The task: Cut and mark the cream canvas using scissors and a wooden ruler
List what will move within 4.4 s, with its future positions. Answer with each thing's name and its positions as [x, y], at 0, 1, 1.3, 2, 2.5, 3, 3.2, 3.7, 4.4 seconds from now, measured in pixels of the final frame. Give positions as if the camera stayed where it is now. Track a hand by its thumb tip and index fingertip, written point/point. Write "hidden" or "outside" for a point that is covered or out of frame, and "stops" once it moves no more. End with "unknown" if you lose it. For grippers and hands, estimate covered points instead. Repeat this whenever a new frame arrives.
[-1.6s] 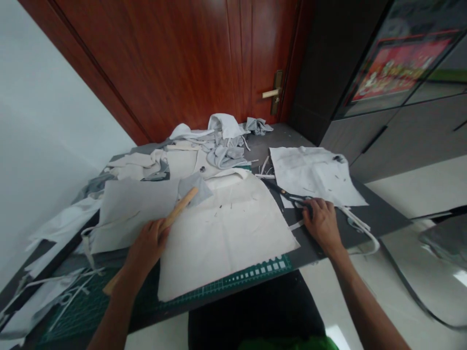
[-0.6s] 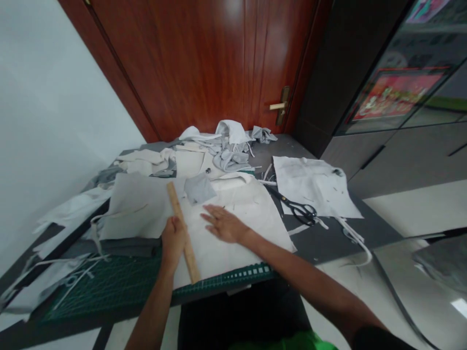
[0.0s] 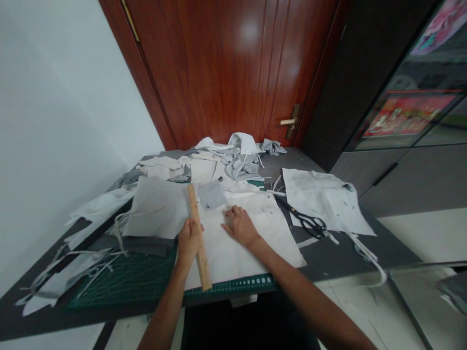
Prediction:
wooden ruler: [198, 232] [200, 240] [200, 241] [200, 240] [193, 232] [188, 230] [191, 232] stops
large cream canvas: [237, 231] [236, 228] [236, 218] [233, 212] stops
small grey fabric piece: [212, 194] [212, 194] [212, 194] [212, 196] [144, 158] hidden hidden hidden hidden
left hand: [194, 221]/[200, 229] [194, 225]/[200, 233] [194, 224]/[199, 233] [194, 224]/[200, 234] [185, 223]/[195, 233] [181, 225]/[192, 236] [182, 225]/[194, 234] [187, 223]/[197, 232] [188, 218]/[195, 234]
right hand: [224, 224]/[226, 217] [233, 196]/[233, 189] [239, 172]/[243, 168] [220, 195]/[226, 196] [163, 159]/[162, 168] [217, 251]/[206, 238] [233, 216]/[225, 208] [210, 224]/[202, 214] [209, 203]/[203, 194]

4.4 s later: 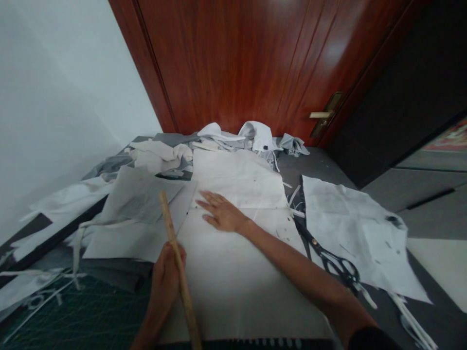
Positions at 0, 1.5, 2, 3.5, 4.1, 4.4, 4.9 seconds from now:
wooden ruler: [179, 262] [186, 274] [212, 234] [203, 243] [204, 246] stops
large cream canvas: [239, 228] [239, 228] [239, 228] [231, 239] [234, 239] [234, 242] [235, 238]
left hand: [171, 246]/[181, 262] [184, 259]/[189, 267] [209, 220]/[210, 227] [206, 224]/[205, 232] [211, 229]/[214, 241] [214, 232]/[212, 243] [212, 229]/[210, 239]
right hand: [206, 214]/[200, 200] [254, 217]/[249, 204] [283, 216]/[280, 205] [276, 242]/[272, 233] [298, 236]/[299, 230] [277, 221]/[278, 217] [292, 212]/[287, 204]

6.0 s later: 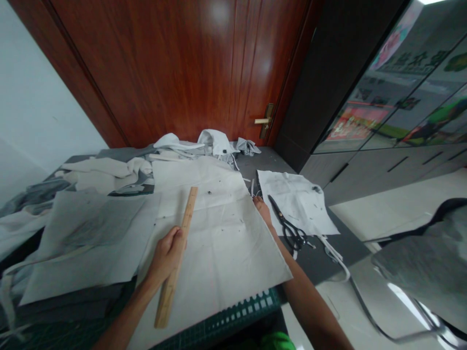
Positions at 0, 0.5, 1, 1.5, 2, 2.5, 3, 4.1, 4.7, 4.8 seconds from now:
wooden ruler: [180, 251] [184, 249] [194, 248] [201, 255] [203, 254] stops
pink tailor's chalk: hidden [274, 198] [242, 232] hidden hidden hidden hidden hidden hidden hidden
left hand: [184, 231]/[183, 241] [187, 231]/[188, 231] [195, 239]/[189, 226] [202, 243]/[198, 228] [204, 242]/[201, 228] [204, 245]/[202, 228] [205, 254]/[206, 231] [209, 258]/[203, 232] stops
right hand: [245, 205]/[248, 201] [268, 194]/[265, 194] [241, 232]/[239, 236] [210, 277]/[204, 274] [212, 282]/[207, 280] [212, 283]/[206, 282] [213, 281]/[207, 282] [208, 217]/[213, 218] [205, 221]/[211, 224] [204, 222]/[210, 226]

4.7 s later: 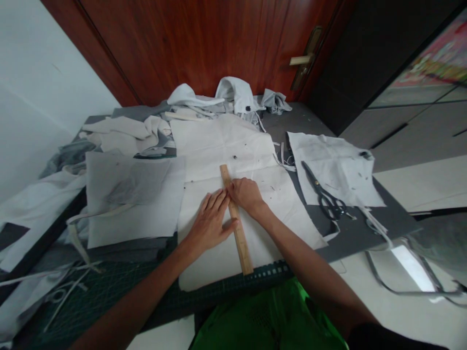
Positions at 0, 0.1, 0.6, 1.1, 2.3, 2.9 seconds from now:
right hand: [231, 184]/[236, 188] [230, 185]/[235, 190] [232, 187]/[235, 194] [232, 192]/[235, 198] [237, 204]/[239, 210] [240, 213]/[242, 222]

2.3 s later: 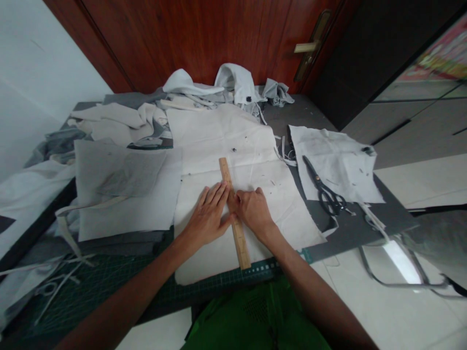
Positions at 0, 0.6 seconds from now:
right hand: [235, 198]/[237, 204] [238, 207]/[240, 216]

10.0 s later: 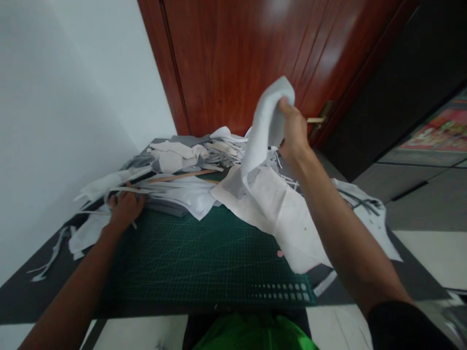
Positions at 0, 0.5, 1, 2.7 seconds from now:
large cream canvas: [276, 209] [276, 209] [287, 208] [222, 233]
long white fabric piece: [263, 131] [295, 136] [305, 182] [305, 182]
left hand: [144, 195]/[136, 189] [206, 228]/[208, 219] [247, 199]/[248, 204] [181, 192]/[178, 186]
right hand: [282, 94]/[274, 103] [351, 133]/[345, 134] [313, 244]/[313, 224] outside/[160, 326]

